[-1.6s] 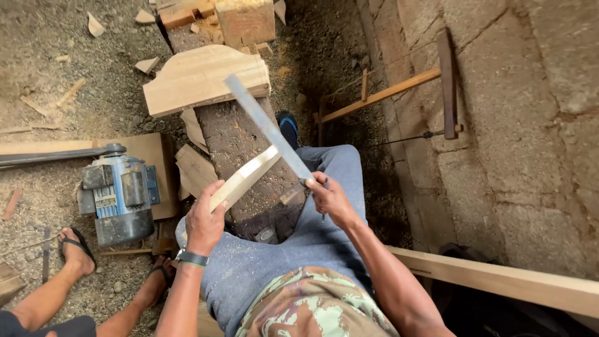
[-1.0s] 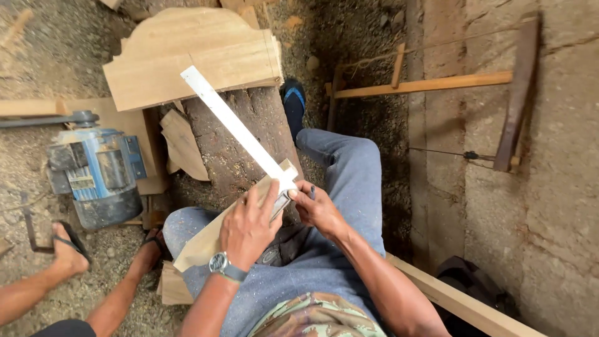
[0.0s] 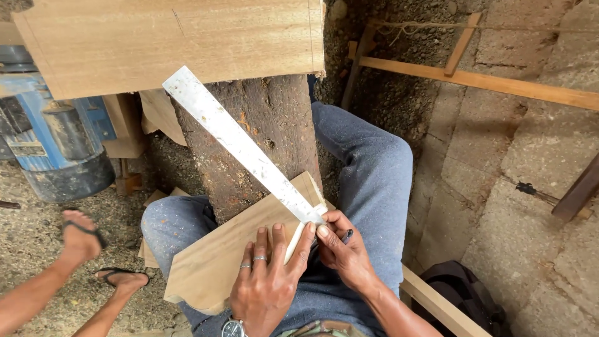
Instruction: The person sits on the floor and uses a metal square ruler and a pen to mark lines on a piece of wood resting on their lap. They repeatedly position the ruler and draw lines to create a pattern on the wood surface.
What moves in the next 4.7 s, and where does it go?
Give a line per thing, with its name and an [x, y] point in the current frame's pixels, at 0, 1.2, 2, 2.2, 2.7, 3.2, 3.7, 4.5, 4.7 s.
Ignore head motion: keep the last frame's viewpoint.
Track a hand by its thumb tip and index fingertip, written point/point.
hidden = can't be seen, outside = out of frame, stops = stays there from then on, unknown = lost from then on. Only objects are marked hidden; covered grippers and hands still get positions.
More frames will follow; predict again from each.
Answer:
metal try square: [257, 165] [256, 158] [252, 153] [254, 153] [258, 158] [467, 133] [284, 215] [385, 259] [391, 244]
dark blue pen: [345, 238] [406, 238] [350, 246] [353, 252] [343, 234] [437, 229] [383, 287] [406, 319] [407, 310]
curved wooden board with pale streaks: [243, 245] [240, 245] [237, 245] [239, 245] [241, 244] [239, 238] [248, 271] [358, 294] [348, 303]
left hand: [299, 256]/[309, 225] [303, 247]/[307, 219] [307, 248]/[308, 217] [307, 247]/[308, 216] [312, 252]/[307, 222] [254, 271]/[219, 251] [219, 230]/[218, 230] [370, 307]/[360, 251] outside/[409, 303]
right hand: [321, 229]/[319, 227] [437, 219]/[401, 201] [335, 238]/[325, 216] [338, 242]/[327, 220] [323, 226]/[318, 226] [431, 208]/[431, 209] [354, 283]/[348, 272] [387, 313]/[387, 310] [389, 302]/[390, 298]

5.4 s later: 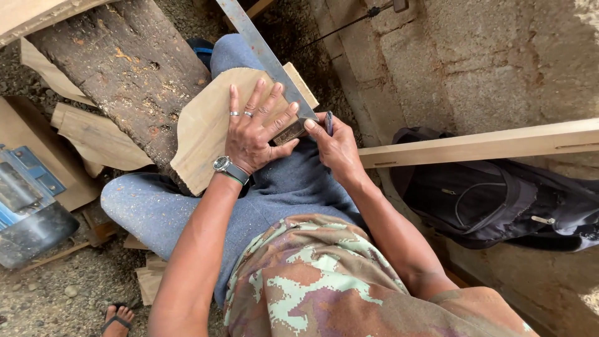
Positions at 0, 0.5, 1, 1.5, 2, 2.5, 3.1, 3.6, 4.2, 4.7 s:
metal try square: [273, 67] [273, 66] [266, 59] [262, 61] [256, 55] [258, 54] [265, 65] [345, 61] [346, 63] [330, 46]
dark blue pen: [328, 124] [328, 123] [364, 107] [313, 73] [305, 89] [320, 95] [326, 118] [367, 122] [379, 133] [365, 104]
curved wooden board with pale streaks: [239, 126] [238, 126] [235, 126] [230, 128] [226, 129] [227, 129] [226, 133] [232, 121] [187, 98] outside
left hand: [301, 138]/[300, 105] [301, 137]/[299, 105] [299, 137]/[297, 104] [296, 138]/[292, 100] [296, 137]/[292, 98] [297, 134]/[292, 98] [299, 151]/[284, 98] [209, 171]/[218, 132] [181, 138]/[162, 123] [7, 37]/outside
right hand: [307, 123]/[306, 124] [307, 120]/[305, 119] [338, 97]/[340, 105] [293, 71]/[285, 64] [286, 87]/[279, 72] [302, 96]/[301, 89] [306, 119]/[306, 124] [354, 114]/[348, 115] [361, 128]/[353, 126] [345, 107]/[346, 115]

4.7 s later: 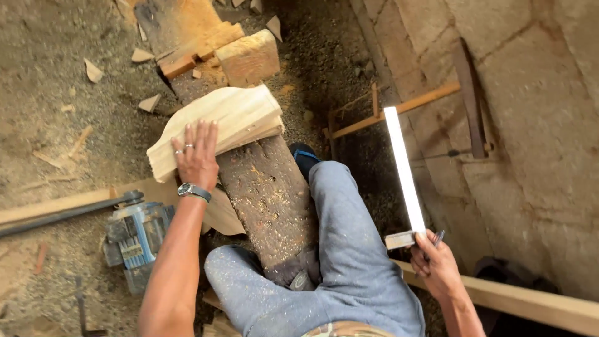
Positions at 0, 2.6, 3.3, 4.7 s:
metal try square: [407, 185] [435, 143] [352, 212] [350, 203]
dark blue pen: [436, 241] [464, 219] [389, 253] [390, 253]
curved wooden board with darker grain: hidden [231, 226] [325, 236] [315, 241]
left hand: [200, 164]/[214, 124] [194, 244]/[191, 225] [326, 223]/[308, 195] [359, 261]/[363, 233]
right hand: [416, 238]/[416, 245] [440, 218]/[430, 213] [366, 256]/[369, 258] [367, 249]/[366, 251]

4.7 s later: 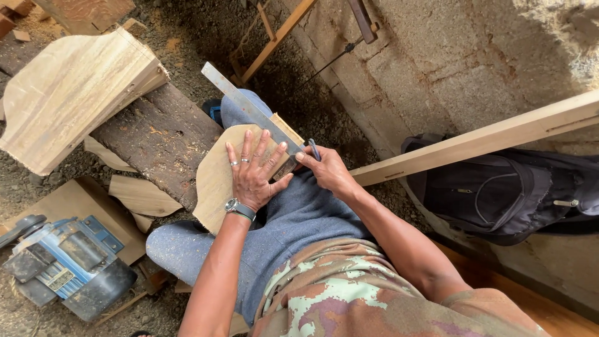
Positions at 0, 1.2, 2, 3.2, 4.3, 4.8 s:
metal try square: [262, 119] [257, 118] [258, 115] [253, 103] [244, 89] [243, 110]
dark blue pen: [314, 152] [285, 126] [331, 142] [313, 140] [303, 131] [370, 147]
curved wooden board with darker grain: [243, 171] [230, 177] [235, 176] [245, 152] [242, 157] [244, 168]
left hand: [294, 174]/[286, 145] [293, 174]/[280, 139] [292, 172]/[282, 139] [264, 157]/[233, 133] [283, 157]/[278, 127] [294, 169]/[292, 145]
right hand: [292, 156]/[293, 160] [272, 130]/[268, 121] [324, 152]/[317, 153] [292, 147]/[295, 156] [284, 134]/[282, 144] [364, 128]/[346, 144]

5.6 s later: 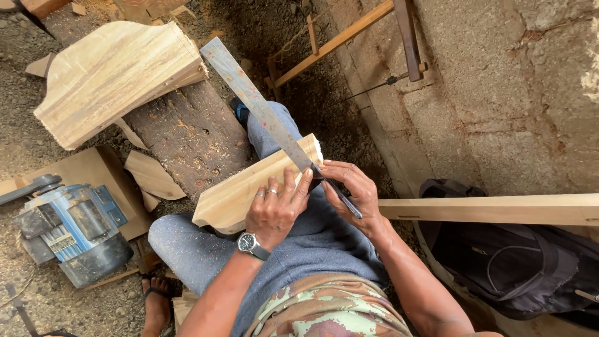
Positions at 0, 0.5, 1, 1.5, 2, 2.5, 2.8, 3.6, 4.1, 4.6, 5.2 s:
metal try square: [270, 122] [272, 119] [269, 127] [374, 133] [281, 124] [264, 111] [269, 106] [263, 100] stops
dark blue pen: [341, 196] [337, 186] [329, 169] [411, 211] [336, 178] [313, 156] [315, 154] [314, 153] [372, 145] [330, 153] [324, 157]
curved wooden board with darker grain: [256, 187] [253, 183] [251, 182] [223, 139] [243, 158] [250, 167] [249, 165] [249, 164] [247, 168] stops
left hand: [308, 193]/[310, 171] [305, 191]/[306, 167] [210, 228]/[245, 208] [219, 201]/[208, 185] [243, 184]/[229, 167] [293, 180]/[286, 143] [290, 174]/[288, 151] stops
right hand: [321, 180]/[320, 172] [330, 182]/[324, 176] [305, 173]/[326, 184] [393, 199]/[389, 210] [315, 175]/[311, 182] [292, 155]/[293, 169] [292, 153]/[290, 164] [293, 151]/[291, 161] [368, 127]/[345, 129] [312, 150]/[308, 139] [305, 156]/[302, 146]

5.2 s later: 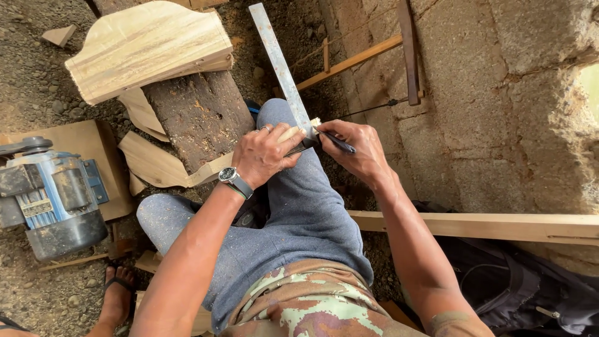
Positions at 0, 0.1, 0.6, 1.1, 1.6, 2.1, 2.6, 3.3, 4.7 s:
metal try square: [288, 89] [289, 89] [290, 97] [376, 143] [374, 145] [310, 166] [304, 145] [301, 127] [307, 124]
dark blue pen: [336, 141] [342, 152] [327, 153] [411, 215] [365, 256] [345, 207] [347, 151] [339, 141] [339, 128]
curved wooden board with darker grain: [253, 154] [253, 153] [253, 158] [272, 180] [271, 180] [271, 180] [264, 161] [265, 153] [279, 157]
left hand: [300, 153]/[301, 136] [300, 152]/[300, 135] [300, 163]/[304, 139] [320, 227]/[313, 198] [336, 232]/[334, 219] [264, 142]/[270, 132] [262, 126]/[265, 117] [269, 120]/[263, 108] [263, 129]/[271, 113]
right hand: [320, 137]/[318, 129] [324, 152]/[323, 151] [308, 149]/[308, 159] [384, 205]/[383, 202] [344, 235]/[357, 231] [335, 206]/[337, 192] [320, 155]/[326, 148] [318, 144]/[319, 146] [322, 133]/[325, 139]

